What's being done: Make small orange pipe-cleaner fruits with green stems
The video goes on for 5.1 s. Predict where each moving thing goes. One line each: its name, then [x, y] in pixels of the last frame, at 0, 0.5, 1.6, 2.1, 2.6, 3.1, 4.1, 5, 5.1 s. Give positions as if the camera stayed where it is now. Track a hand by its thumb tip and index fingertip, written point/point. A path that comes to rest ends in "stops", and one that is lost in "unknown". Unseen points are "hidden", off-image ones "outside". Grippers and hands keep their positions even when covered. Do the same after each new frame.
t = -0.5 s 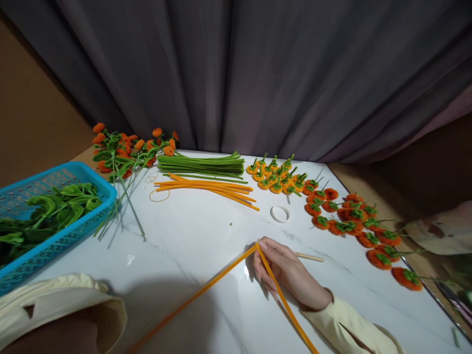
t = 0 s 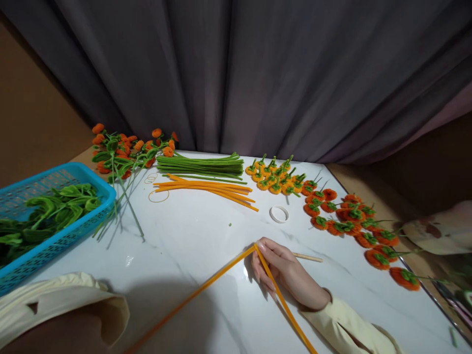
right hand: [260, 241]/[260, 266] [259, 243]/[259, 264] [261, 249]/[256, 257] [259, 249]/[257, 257] [260, 248]/[257, 257] [259, 249]/[256, 258] [259, 251]/[252, 258] stops

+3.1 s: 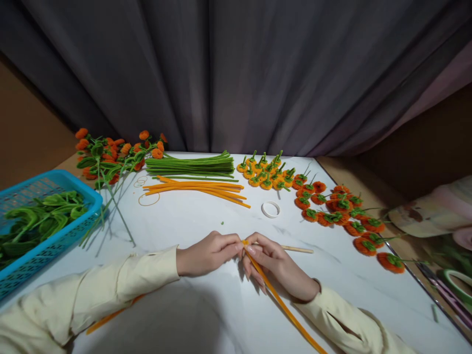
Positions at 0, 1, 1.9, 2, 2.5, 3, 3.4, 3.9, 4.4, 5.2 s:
right hand: [248, 245]/[246, 255] [248, 247]/[242, 255] [245, 248]/[241, 255] [245, 248]/[242, 255] [244, 248]/[241, 259] [245, 248]/[240, 258] [245, 248]/[241, 257] [243, 249]/[242, 265] [245, 250]/[241, 263] [243, 255]/[249, 271]

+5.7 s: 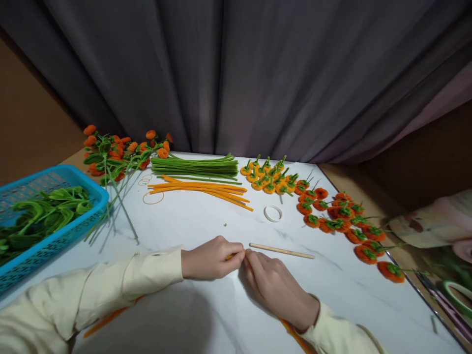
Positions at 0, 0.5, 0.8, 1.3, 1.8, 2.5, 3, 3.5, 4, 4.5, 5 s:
right hand: [248, 263]/[246, 273] [253, 262]/[244, 263] [255, 266]/[242, 258] [248, 254]/[248, 268] [249, 258]/[247, 271] [250, 257]/[249, 273] [250, 257]/[249, 272] stops

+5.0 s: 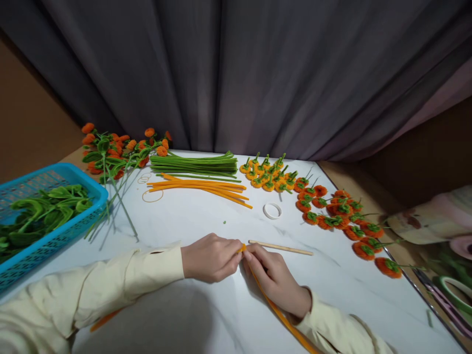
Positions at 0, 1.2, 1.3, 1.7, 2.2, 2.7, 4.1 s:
right hand: [248, 255]/[246, 265] [247, 254]/[246, 266] [247, 253]/[246, 265] [245, 255]/[242, 261] [245, 251]/[244, 257] [247, 252]/[244, 249] [247, 256]/[246, 266]

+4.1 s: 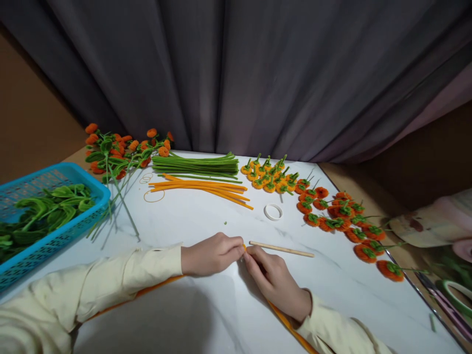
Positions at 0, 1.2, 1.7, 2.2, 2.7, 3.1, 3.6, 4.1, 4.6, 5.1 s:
left hand: [244, 249]/[233, 258] [241, 250]/[232, 261] [239, 254]/[233, 263] [242, 250]/[239, 256] [236, 251]/[245, 244] [233, 254]/[242, 250] [223, 257]/[236, 257] [240, 256]/[238, 256] [241, 256]/[237, 263] [242, 255]/[240, 262]
right hand: [248, 257]/[246, 267] [249, 257]/[244, 266] [246, 259]/[244, 266] [249, 252]/[245, 257] [248, 251]/[245, 256] [248, 252]/[244, 250] [248, 259]/[246, 263] [248, 257]/[245, 258] [249, 258]/[248, 267] [249, 259]/[246, 266]

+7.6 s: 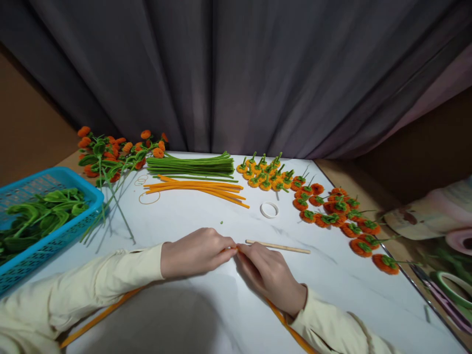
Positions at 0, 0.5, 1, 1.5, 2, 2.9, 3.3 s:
long bent orange pipe cleaner: [237, 248] [236, 250] [237, 253] [240, 255] [240, 257] [244, 261] [240, 258]
left hand: [235, 251]/[229, 260] [231, 253]/[220, 266] [231, 259]/[222, 267] [234, 260]/[228, 266] [227, 259]/[230, 263] [230, 262]/[230, 267] [225, 258]/[224, 265]
right hand: [243, 257]/[235, 249] [241, 258]/[234, 249] [250, 258]/[237, 253] [254, 258]/[241, 258] [243, 259]/[238, 260] [247, 268]/[248, 281] [242, 264]/[245, 273]

